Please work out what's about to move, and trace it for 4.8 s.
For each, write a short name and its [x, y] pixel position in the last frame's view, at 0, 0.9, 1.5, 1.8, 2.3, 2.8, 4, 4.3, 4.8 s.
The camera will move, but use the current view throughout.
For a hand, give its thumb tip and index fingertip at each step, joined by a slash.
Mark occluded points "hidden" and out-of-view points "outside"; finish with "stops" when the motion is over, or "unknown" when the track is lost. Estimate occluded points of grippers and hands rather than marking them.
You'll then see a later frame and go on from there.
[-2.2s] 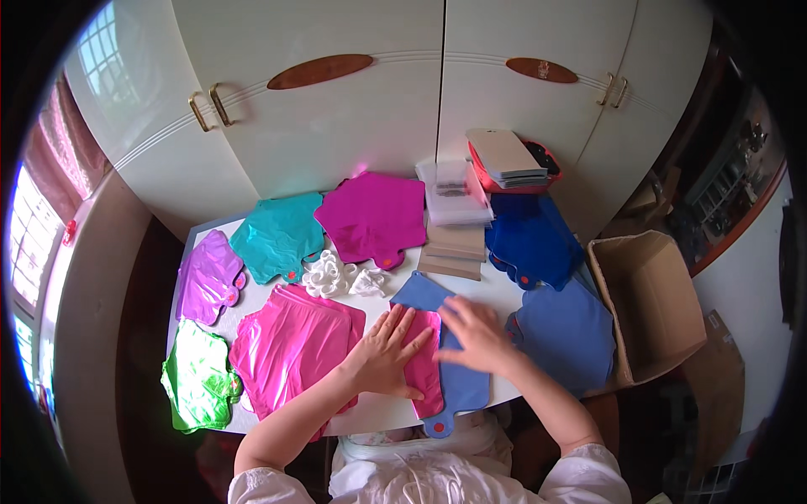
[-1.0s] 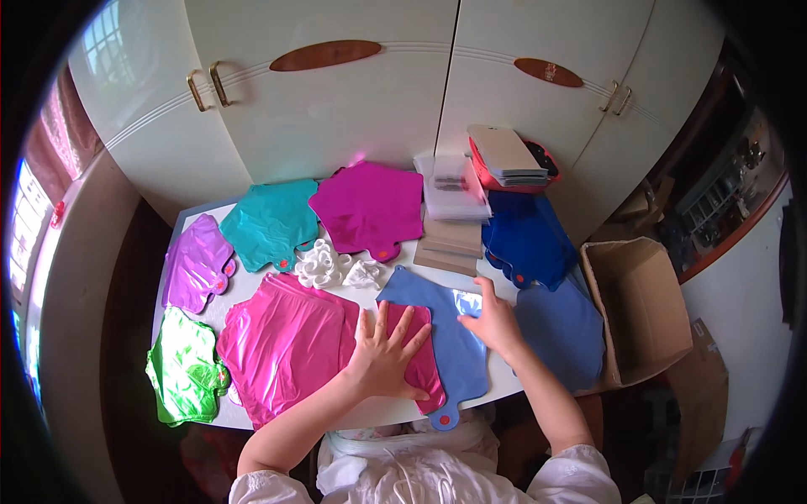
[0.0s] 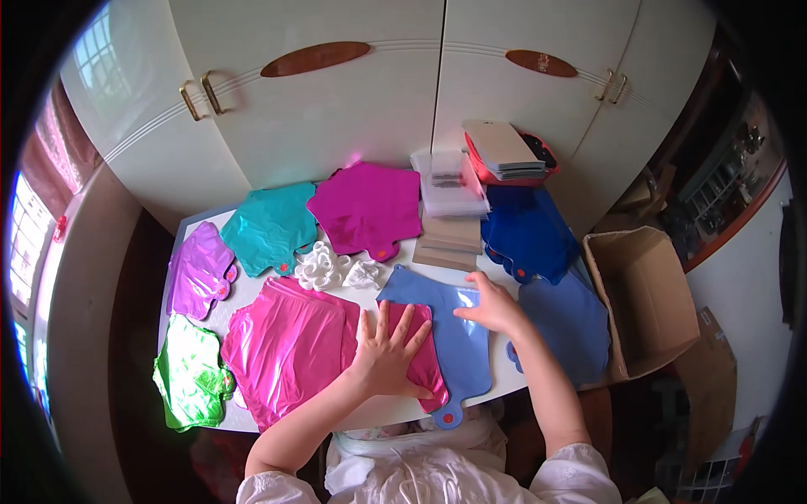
left hand: [430, 394]/[427, 321] [424, 390]/[414, 334] [405, 321]/[394, 319] [399, 323]/[392, 321] [399, 322]/[391, 321] [399, 325]/[390, 320] [415, 305]/[422, 280] [419, 303]/[423, 274] [423, 305]/[423, 274]
right hand: [456, 313]/[469, 281] [432, 376]/[433, 343] [429, 377]/[427, 349] [428, 377]/[423, 351] [429, 378]/[422, 354] [429, 380]/[421, 355] [427, 380]/[421, 353] [430, 372]/[425, 350] [435, 301]/[450, 292]

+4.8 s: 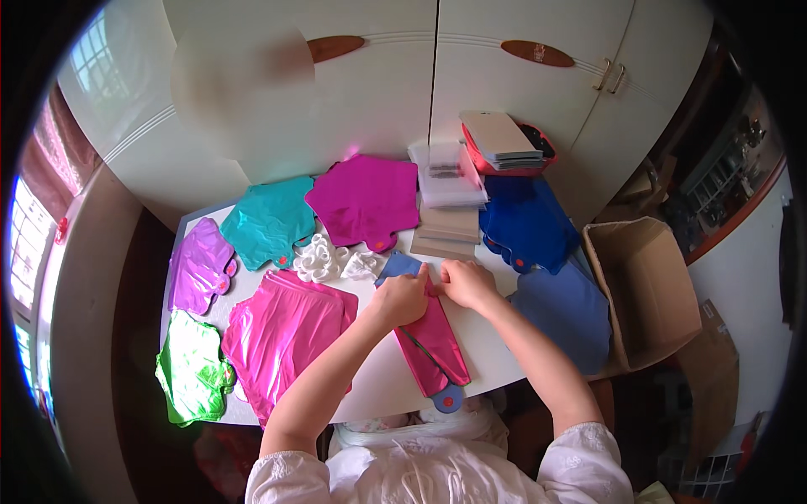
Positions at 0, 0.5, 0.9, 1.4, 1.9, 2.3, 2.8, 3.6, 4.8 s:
left hand: [422, 295]/[422, 265] [422, 296]/[422, 264] [424, 296]/[423, 262] [417, 304]/[413, 269] [405, 327]/[373, 277] [405, 334]/[388, 329] [374, 301]/[370, 290] [392, 313]/[372, 284] [404, 345]/[381, 278]
right hand: [435, 291]/[450, 282] [458, 355]/[470, 322] [465, 372]/[446, 337] [452, 372]/[440, 354] [428, 367]/[431, 352] [424, 364]/[418, 338] stops

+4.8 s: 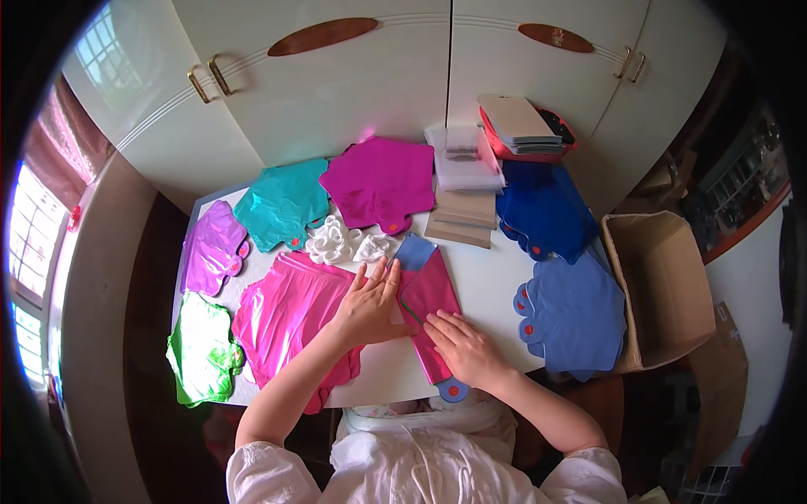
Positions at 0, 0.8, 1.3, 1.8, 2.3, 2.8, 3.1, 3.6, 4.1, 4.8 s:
left hand: [415, 331]/[394, 262] [437, 385]/[426, 307] [456, 334]/[449, 284] [447, 283]/[434, 247] [406, 287]/[366, 247] [413, 317]/[387, 282] [412, 322]/[395, 315] [414, 324]/[400, 320] stops
right hand: [438, 347]/[429, 325] [439, 349]/[428, 324] [441, 352]/[433, 331] [439, 349]/[427, 327] [437, 349]/[426, 327] [437, 349]/[425, 327] [437, 349]/[425, 328] [439, 349]/[435, 326] [443, 350]/[446, 321] [441, 350]/[443, 318]

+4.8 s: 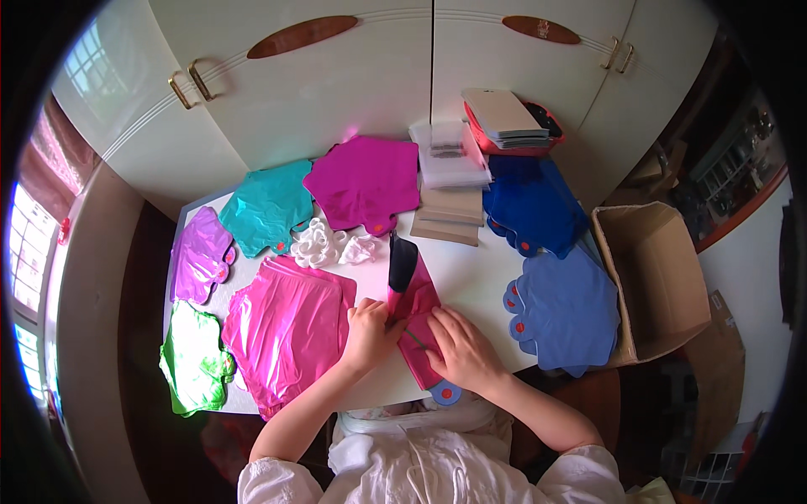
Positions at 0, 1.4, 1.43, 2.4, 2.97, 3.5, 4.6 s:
pink and blue foil balloon bundle: [420, 319] [408, 318] [408, 318] [416, 319] [420, 327] [432, 345] [443, 357]
left hand: [404, 323]/[392, 322] [388, 301]/[362, 266] [385, 306]/[356, 271] [402, 325]/[384, 321] [400, 331]/[393, 323] [398, 342]/[404, 330] [396, 361]/[409, 341]
right hand: [432, 351]/[433, 318] [429, 350]/[425, 319] [429, 350]/[424, 320] [427, 351]/[420, 331] [431, 350]/[426, 330] [435, 348]/[438, 328] [441, 368]/[437, 329]

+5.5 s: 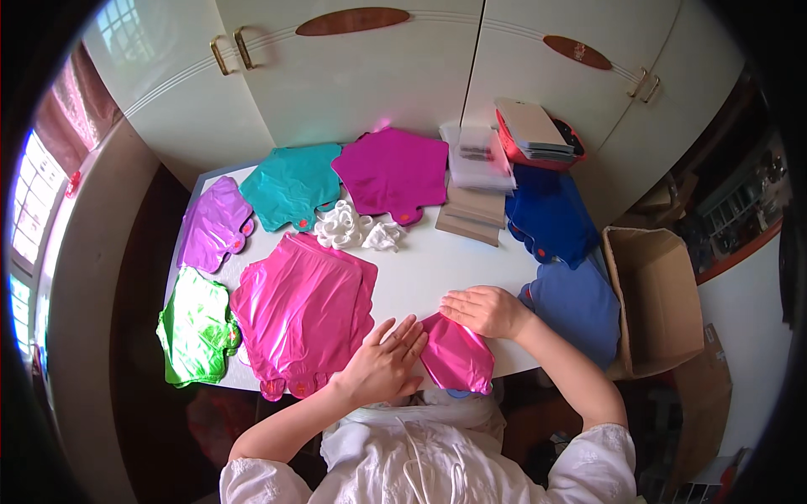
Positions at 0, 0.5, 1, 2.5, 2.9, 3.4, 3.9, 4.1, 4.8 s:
pink and blue foil balloon bundle: [455, 354] [455, 355] [443, 356] [434, 341] [426, 343] [429, 339] [430, 345] [431, 343] [439, 334]
left hand: [419, 379]/[424, 333] [423, 380]/[423, 335] [419, 385]/[405, 332] [399, 353]/[402, 347] [394, 341]/[394, 341] [397, 343]/[397, 339] [399, 340]/[399, 340] [404, 335]/[404, 336] [414, 315]/[406, 304]
right hand: [459, 314]/[445, 308] [445, 318]/[437, 295] [423, 353]/[425, 304] [463, 361]/[456, 341] [459, 343]/[449, 345] [461, 331]/[460, 324] [456, 335]/[464, 321] [455, 330]/[457, 321] [454, 309]/[453, 306]

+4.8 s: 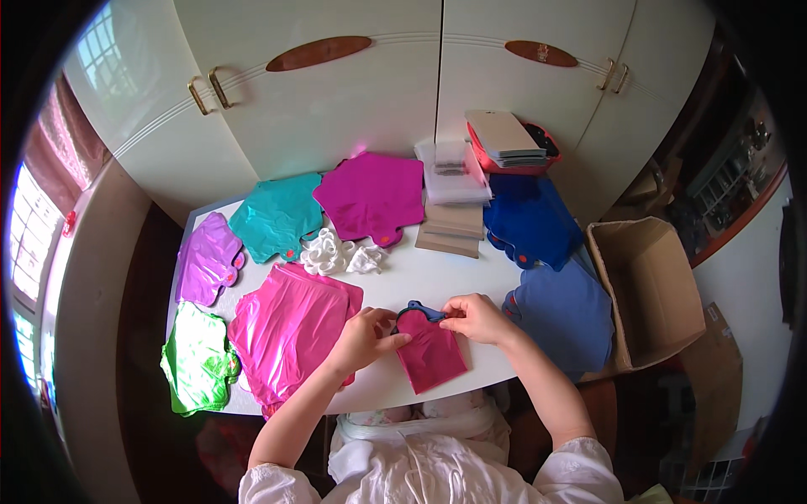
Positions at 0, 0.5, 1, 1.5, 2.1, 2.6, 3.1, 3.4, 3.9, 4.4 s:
pink and blue foil balloon bundle: [429, 349] [423, 350] [427, 359] [426, 364] [426, 362] [430, 363] [429, 362] [425, 363] [424, 364] [425, 375]
left hand: [402, 332]/[394, 322] [398, 340]/[394, 330] [397, 345]/[395, 341] [396, 368]/[398, 363] [396, 373]/[399, 350] [436, 409]/[419, 348] [429, 412]/[411, 351] [414, 404]/[384, 349] [418, 399]/[403, 353] [436, 261]/[436, 258]
right hand: [442, 323]/[441, 320] [439, 327]/[441, 318] [443, 328]/[441, 321] [440, 351]/[431, 332] [438, 355]/[437, 344] [445, 352]/[442, 335] [426, 383]/[426, 343] [421, 393]/[422, 350] [417, 408]/[422, 355] [423, 410]/[425, 363]

